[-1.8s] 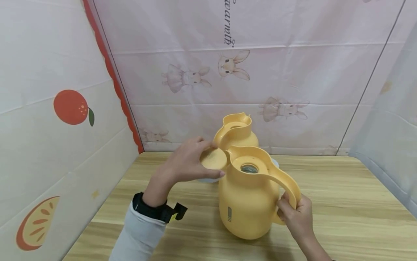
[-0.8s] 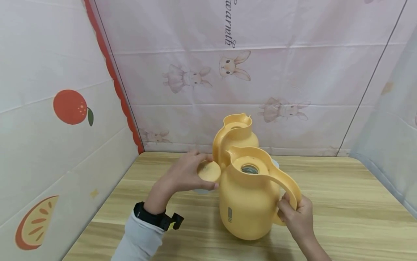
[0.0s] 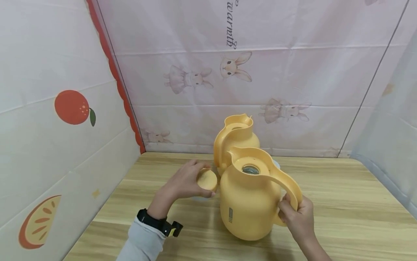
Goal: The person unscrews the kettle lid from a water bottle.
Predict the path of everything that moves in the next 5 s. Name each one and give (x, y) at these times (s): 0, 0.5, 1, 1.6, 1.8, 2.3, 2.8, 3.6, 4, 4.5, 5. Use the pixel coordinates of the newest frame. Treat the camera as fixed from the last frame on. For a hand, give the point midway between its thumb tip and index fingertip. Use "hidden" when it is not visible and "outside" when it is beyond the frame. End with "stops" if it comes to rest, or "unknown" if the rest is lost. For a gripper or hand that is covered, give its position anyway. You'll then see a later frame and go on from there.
yellow and white kettle lid: (206, 183) (205, 187) (204, 193) (203, 197) (203, 198) (200, 198) (198, 197) (200, 200) (202, 205) (203, 209) (204, 210)
left hand: (210, 181) (209, 185) (208, 191) (203, 195) (201, 195) (198, 195) (197, 196) (197, 200) (197, 205) (199, 209) (199, 210)

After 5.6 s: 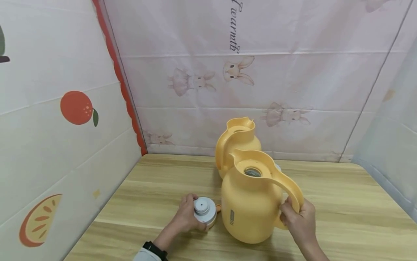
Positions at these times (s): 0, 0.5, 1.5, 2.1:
yellow thermos kettle: (251, 199) (253, 200) (278, 198) (296, 194)
yellow and white kettle lid: (205, 212) (205, 212) (223, 212) (239, 211)
left hand: (201, 212) (200, 212) (218, 212) (234, 210)
right hand: (282, 209) (285, 209) (313, 208) (331, 205)

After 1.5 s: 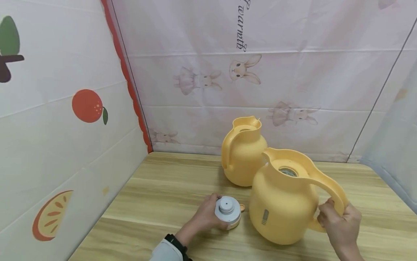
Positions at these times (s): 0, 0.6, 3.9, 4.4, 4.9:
yellow thermos kettle: (285, 199) (303, 195) hidden (337, 165) hidden
yellow and white kettle lid: (228, 212) (245, 211) (299, 201) stops
left hand: (223, 211) (239, 210) (288, 203) (287, 207) unknown
right hand: (321, 209) (340, 206) unknown

